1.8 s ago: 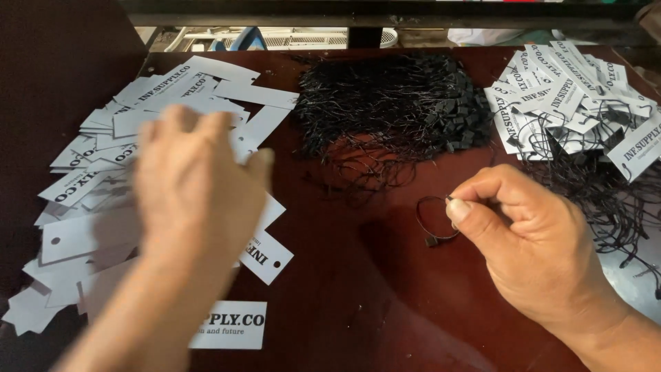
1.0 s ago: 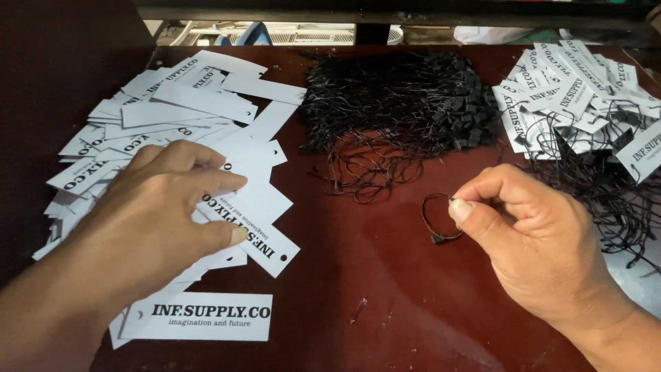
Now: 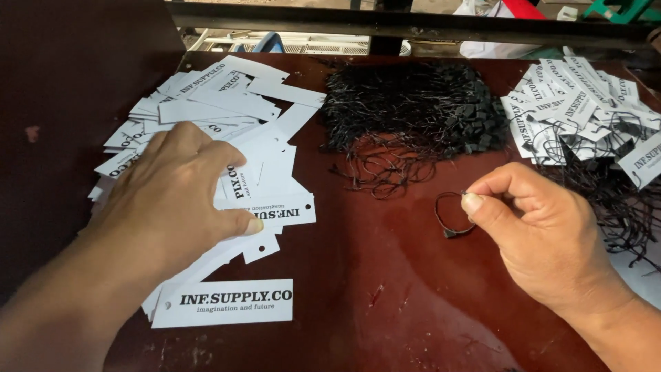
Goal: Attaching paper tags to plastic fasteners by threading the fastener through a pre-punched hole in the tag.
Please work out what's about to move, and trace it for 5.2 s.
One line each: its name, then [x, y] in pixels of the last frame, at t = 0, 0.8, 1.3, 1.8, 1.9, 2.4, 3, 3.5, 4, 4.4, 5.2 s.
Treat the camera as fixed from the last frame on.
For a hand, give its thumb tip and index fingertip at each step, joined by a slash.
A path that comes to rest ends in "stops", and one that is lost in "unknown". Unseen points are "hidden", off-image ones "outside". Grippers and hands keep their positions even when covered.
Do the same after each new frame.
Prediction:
white INF.SUPPLY.CO paper tag: [258, 214] [265, 210] [262, 203] [368, 217] [393, 215] [425, 226] [439, 185] [440, 222] [434, 234] [430, 238] [423, 227]
black string fastener: [444, 211] [446, 212] [443, 211] [442, 215] [442, 217] [448, 199] hidden hidden hidden [461, 188] [468, 204]
left hand: [255, 223]/[238, 172] [239, 223]/[245, 199] [241, 225]/[248, 208] [358, 241]/[388, 186] [376, 244]/[412, 189] [430, 232]/[442, 193] [448, 192]/[445, 180] [468, 186]/[466, 178] [459, 202]/[459, 185] [451, 198]/[463, 188] [440, 181]/[450, 187]
right hand: [471, 201]/[472, 207] [472, 200]/[470, 205] [467, 205]/[467, 209] [456, 212]/[461, 214] [452, 211]/[454, 212] [453, 205]/[450, 208] [452, 196]/[447, 207] [473, 183]/[464, 192] [463, 194]/[462, 207] [465, 194]/[464, 208] [471, 189]/[467, 204]

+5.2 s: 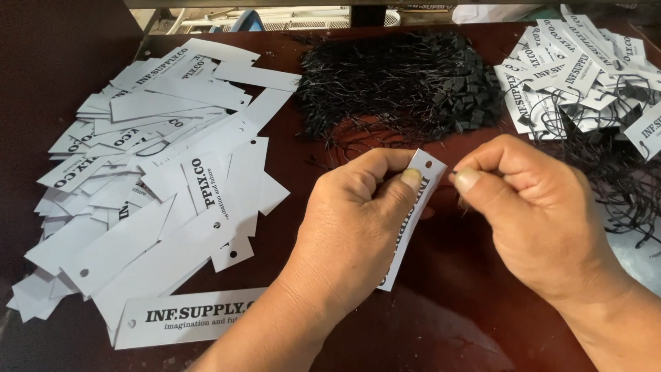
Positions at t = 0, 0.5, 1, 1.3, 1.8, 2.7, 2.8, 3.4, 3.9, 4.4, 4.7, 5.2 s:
white INF.SUPPLY.CO paper tag: [410, 219] [417, 230] [417, 233] [421, 235] [415, 242] [466, 271] [464, 271] [468, 266] [468, 277] [470, 282] [418, 272] [563, 73]
black string fastener: [458, 191] [449, 177] [451, 184] [452, 179] [440, 187] [442, 187] [441, 188] hidden hidden hidden [426, 196] [446, 184]
left hand: [424, 170]/[437, 174] [436, 189]/[446, 172] [441, 193]/[457, 184] [436, 192]/[445, 180] [426, 184]/[427, 193] [437, 187]/[430, 203] [434, 190]/[428, 205] [427, 196]/[423, 203] [436, 191]/[422, 207] [426, 190]/[410, 204] [410, 179]/[406, 192] [412, 179]/[410, 199]
right hand: [461, 175]/[458, 191] [453, 184]/[451, 195] [464, 174]/[463, 187] [465, 178]/[466, 185] [451, 184]/[458, 198] [443, 195]/[445, 195] [442, 196]/[444, 196] [449, 189]/[449, 204] [458, 200]/[453, 175] [443, 203]/[436, 178] [443, 211]/[451, 180] [508, 152]/[498, 160]

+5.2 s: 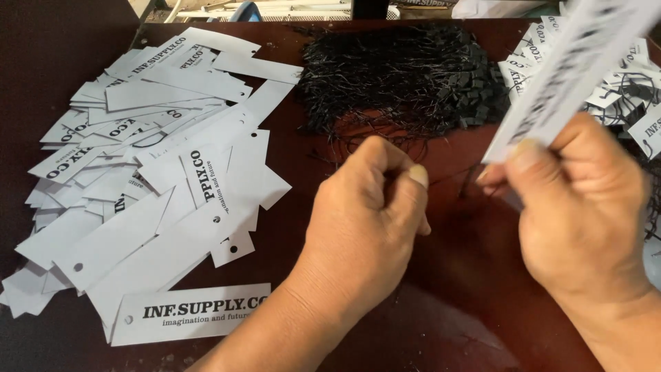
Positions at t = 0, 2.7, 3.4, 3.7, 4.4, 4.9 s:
white INF.SUPPLY.CO paper tag: [573, 67] [614, 46] stops
black string fastener: [454, 178] [478, 160] stops
left hand: [418, 173]/[415, 193] [473, 240]/[459, 243] [456, 215]/[441, 224] [459, 216]/[445, 225] [450, 230]/[424, 189] [453, 227]/[433, 187]

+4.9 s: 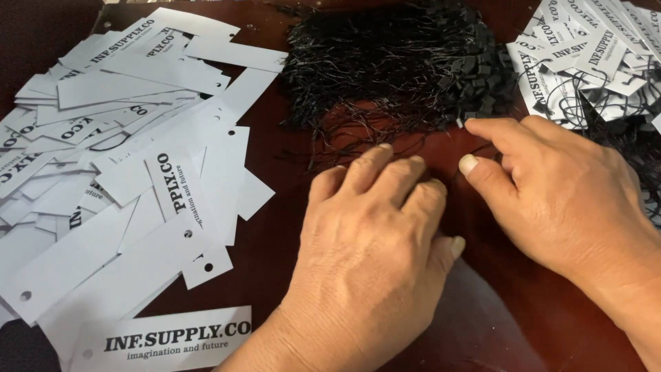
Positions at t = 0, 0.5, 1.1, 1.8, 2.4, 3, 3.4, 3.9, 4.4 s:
black string fastener: hidden hidden [464, 139] [474, 137] [499, 131] [487, 115] [471, 127] [464, 192] [470, 196]
left hand: [454, 241]/[432, 196] [454, 246]/[427, 199] [452, 242]/[428, 202] [440, 224]/[414, 203] [456, 145]/[454, 147] [372, 116]/[382, 118] [353, 133]/[373, 136] [458, 180]/[455, 112] [448, 206]/[476, 140]
right hand: [473, 163]/[474, 125] [476, 162]/[482, 143] [501, 143]/[514, 156] [519, 137]/[508, 133] [535, 124]/[544, 117] [612, 93]/[618, 89] [588, 112]/[577, 113] [454, 216]/[465, 192] [464, 218]/[451, 182]

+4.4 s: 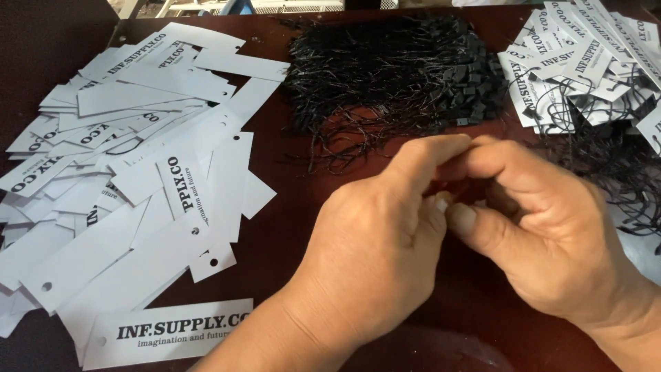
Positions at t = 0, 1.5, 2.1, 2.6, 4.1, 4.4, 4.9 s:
white INF.SUPPLY.CO paper tag: [190, 205] [190, 205] [190, 205] [186, 201] [439, 250] [414, 225] [438, 250]
black string fastener: [454, 194] [449, 188] [418, 208] [418, 207] [452, 179] [460, 169] [470, 203]
left hand: [433, 203]/[458, 142] [424, 171]/[431, 152] [154, 147]/[130, 121] [177, 154]/[149, 173] [424, 240]/[444, 234] [404, 239]/[418, 217] [425, 280]/[461, 208]
right hand: [450, 215]/[438, 182] [470, 158]/[475, 170] [466, 158]/[470, 170] [461, 162]/[466, 173] [460, 179]/[462, 182] [472, 167]/[473, 173] [481, 186]/[484, 192]

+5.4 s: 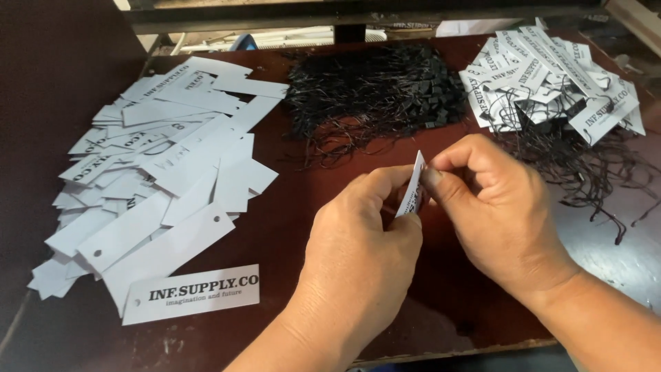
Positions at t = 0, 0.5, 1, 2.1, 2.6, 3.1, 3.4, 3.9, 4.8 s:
white INF.SUPPLY.CO paper tag: [407, 205] [404, 206] [406, 219] [403, 248] [403, 236] [419, 237] [436, 235] [473, 229] [416, 267]
black string fastener: [427, 174] [424, 190] [422, 194] [428, 171] [430, 164] [427, 169] [435, 162] [433, 164] [427, 167]
left hand: [400, 221]/[427, 178] [395, 223]/[425, 174] [404, 233]/[419, 172] [417, 182]/[423, 184] [411, 178]/[429, 180] [414, 172]/[428, 174] [420, 166]/[427, 178] [429, 160]/[422, 167] [399, 137]/[413, 154]
right hand: [432, 175]/[436, 179] [431, 175]/[433, 182] [430, 178]/[429, 181] [421, 187]/[431, 188] [429, 176]/[433, 183] [432, 169]/[435, 180] [438, 167]/[438, 175] [444, 169]/[438, 165] [444, 180]/[428, 153]

